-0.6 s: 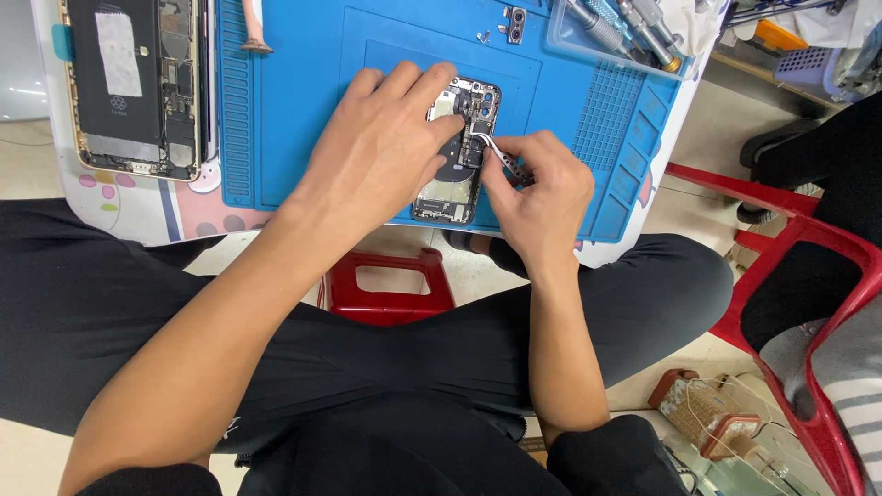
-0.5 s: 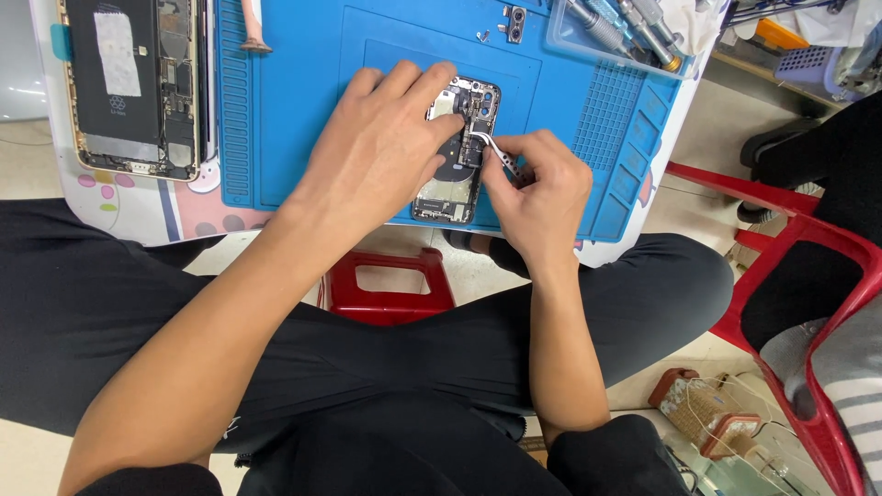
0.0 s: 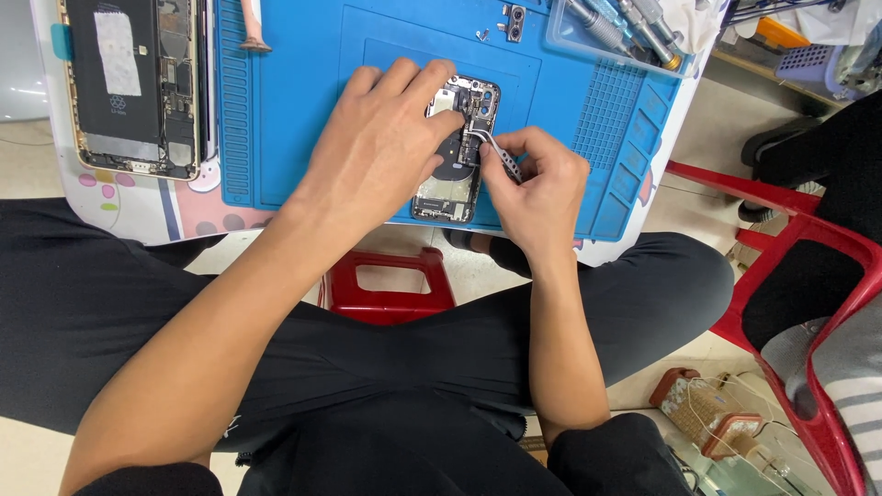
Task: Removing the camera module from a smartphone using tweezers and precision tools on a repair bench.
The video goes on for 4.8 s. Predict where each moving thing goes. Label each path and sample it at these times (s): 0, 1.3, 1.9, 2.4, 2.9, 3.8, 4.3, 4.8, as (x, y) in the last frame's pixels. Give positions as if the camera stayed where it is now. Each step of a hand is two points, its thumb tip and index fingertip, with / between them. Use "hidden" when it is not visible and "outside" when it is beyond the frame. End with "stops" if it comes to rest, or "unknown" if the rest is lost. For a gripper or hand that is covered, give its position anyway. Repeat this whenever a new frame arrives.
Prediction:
curved metal tweezers: (504, 158) (527, 140) (516, 140) (518, 139) (507, 138) (524, 117) (520, 112) (517, 110)
left hand: (433, 158)/(447, 123) (468, 122)/(468, 97) (477, 92)/(468, 96) (474, 99)/(466, 93) (467, 85)/(463, 89) (454, 84)/(457, 80) (456, 83)/(447, 85) (458, 89)/(453, 75)
right hand: (488, 147)/(492, 156) (499, 123)/(502, 114) (494, 127)/(495, 120) (491, 123)/(495, 118) (487, 123)/(488, 115) (512, 104)/(506, 88) stops

